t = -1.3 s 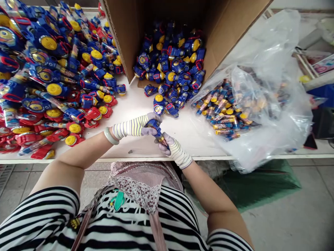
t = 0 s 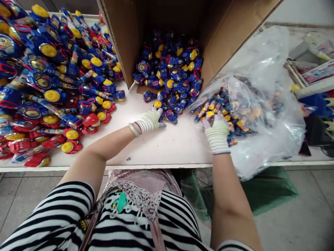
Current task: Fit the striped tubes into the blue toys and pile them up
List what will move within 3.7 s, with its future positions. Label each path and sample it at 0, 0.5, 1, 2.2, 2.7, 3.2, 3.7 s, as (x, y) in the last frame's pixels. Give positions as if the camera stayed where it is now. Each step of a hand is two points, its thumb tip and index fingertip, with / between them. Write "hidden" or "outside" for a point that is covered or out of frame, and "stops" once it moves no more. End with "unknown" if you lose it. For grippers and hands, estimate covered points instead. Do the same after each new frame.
blue toy with yellow cap: (159, 116) (144, 120) (147, 122) hidden hidden hidden hidden
striped tube: (208, 120) (156, 133) (158, 136) hidden hidden hidden hidden
blue toy with yellow cap: (171, 117) (171, 117) (171, 117) (171, 117) (161, 127) (160, 128) (155, 132)
striped tube: hidden hidden hidden hidden (175, 133) (172, 135) (165, 141)
left hand: (163, 126)/(161, 112) (152, 120)/(145, 109) (155, 124)/(147, 109) (170, 113)/(170, 104) (158, 131)/(162, 122) (156, 134)/(164, 127) (152, 134)/(159, 130)
right hand: (202, 121)/(207, 119) (156, 136)/(157, 131) (152, 137)/(155, 138) (204, 120)/(212, 118) (172, 136)/(173, 130) (169, 137)/(170, 132) (159, 138)/(160, 143)

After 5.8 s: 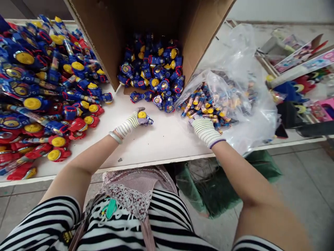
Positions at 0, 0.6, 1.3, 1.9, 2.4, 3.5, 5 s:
blue toy with yellow cap: (144, 118) (141, 125) (140, 126) (129, 131) hidden hidden hidden
striped tube: (194, 120) (157, 133) (153, 135) (142, 141) hidden hidden hidden
blue toy with yellow cap: (136, 97) (136, 97) (136, 97) (136, 97) (136, 97) (136, 128) hidden
striped tube: hidden hidden hidden hidden (196, 119) (153, 134) hidden
blue toy with yellow cap: (158, 102) (158, 102) (158, 102) (158, 102) (158, 102) (158, 102) (150, 113)
left hand: (149, 120)/(147, 111) (146, 129)/(145, 118) (144, 131)/(144, 120) (136, 140)/(137, 127) (80, 51)/(92, 64) (141, 122)/(141, 123) (155, 112)/(149, 107)
right hand: (191, 123)/(189, 123) (154, 136)/(155, 130) (147, 138)/(152, 138) (139, 138)/(138, 147) (199, 121)/(196, 117) (151, 137)/(153, 134) (175, 122)/(177, 117)

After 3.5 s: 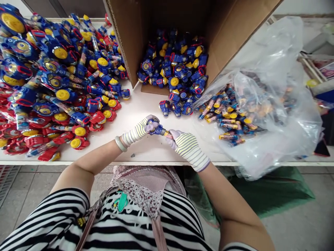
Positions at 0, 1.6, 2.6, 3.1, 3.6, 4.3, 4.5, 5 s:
blue toy with yellow cap: (164, 107) (165, 113) (151, 121) hidden hidden hidden hidden hidden
striped tube: hidden (198, 122) (161, 137) hidden hidden hidden hidden hidden
blue toy with yellow cap: hidden hidden (176, 109) (176, 109) (170, 114) (156, 126) (158, 128) (110, 87)
striped tube: hidden hidden hidden (215, 120) (208, 125) (170, 135) (170, 138) (140, 88)
left hand: (159, 122)/(158, 123) (171, 112)/(166, 107) (156, 118)/(154, 114) unknown
right hand: (166, 138)/(168, 135) (192, 124)/(194, 120) (158, 132)/(153, 139) (214, 120)/(211, 118) (205, 126)/(206, 121) (166, 136)/(165, 136) (166, 136)/(165, 139) (178, 127)/(172, 119)

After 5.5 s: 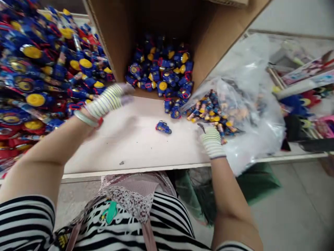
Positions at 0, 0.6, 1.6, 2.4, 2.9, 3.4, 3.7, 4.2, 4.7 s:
blue toy with yellow cap: (163, 128) (155, 129) (149, 140) hidden hidden hidden hidden hidden hidden
striped tube: hidden (175, 137) (162, 151) hidden hidden hidden hidden hidden hidden
blue toy with yellow cap: (176, 113) (176, 113) (176, 113) (176, 113) (177, 112) (150, 122) (149, 124) (149, 123) (149, 126)
striped tube: hidden hidden hidden hidden (190, 124) (161, 136) (159, 138) (159, 138) (158, 145)
left hand: (133, 93)/(129, 87) (160, 131)/(156, 122) (151, 147)/(153, 132) unknown
right hand: (199, 127)/(197, 123) (172, 137)/(171, 132) (158, 142)/(155, 156) unknown

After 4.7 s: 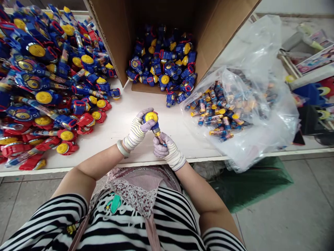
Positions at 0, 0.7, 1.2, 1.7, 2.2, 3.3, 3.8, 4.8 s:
blue toy with yellow cap: hidden hidden hidden hidden hidden (152, 124) (143, 116) (142, 126)
striped tube: hidden hidden (200, 110) (195, 113) (190, 125) (162, 125) (158, 127) (153, 144)
right hand: (157, 129)/(152, 141) (177, 115)/(176, 110) (203, 108)/(200, 104) (195, 113)/(194, 110) (187, 125)/(188, 121) (161, 127)/(161, 121) (155, 129)/(156, 122) (153, 135)/(148, 148)

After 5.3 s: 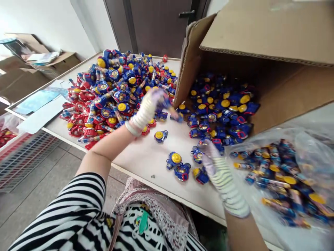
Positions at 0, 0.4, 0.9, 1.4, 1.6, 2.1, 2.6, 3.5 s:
blue toy with yellow cap: (161, 136) (161, 136) (172, 143) (189, 160) (189, 156) (160, 113) hidden hidden
striped tube: hidden (244, 168) (240, 163) (197, 170) (197, 168) (177, 115) hidden hidden
striped tube: hidden hidden hidden hidden hidden hidden (248, 180) (204, 170)
right hand: (193, 156)/(188, 143) (249, 165)/(243, 156) (239, 169)/(238, 163) (193, 170)/(194, 167) (195, 169)/(190, 171) (211, 167)/(210, 158) (246, 178)/(243, 175) (201, 173)/(203, 168)

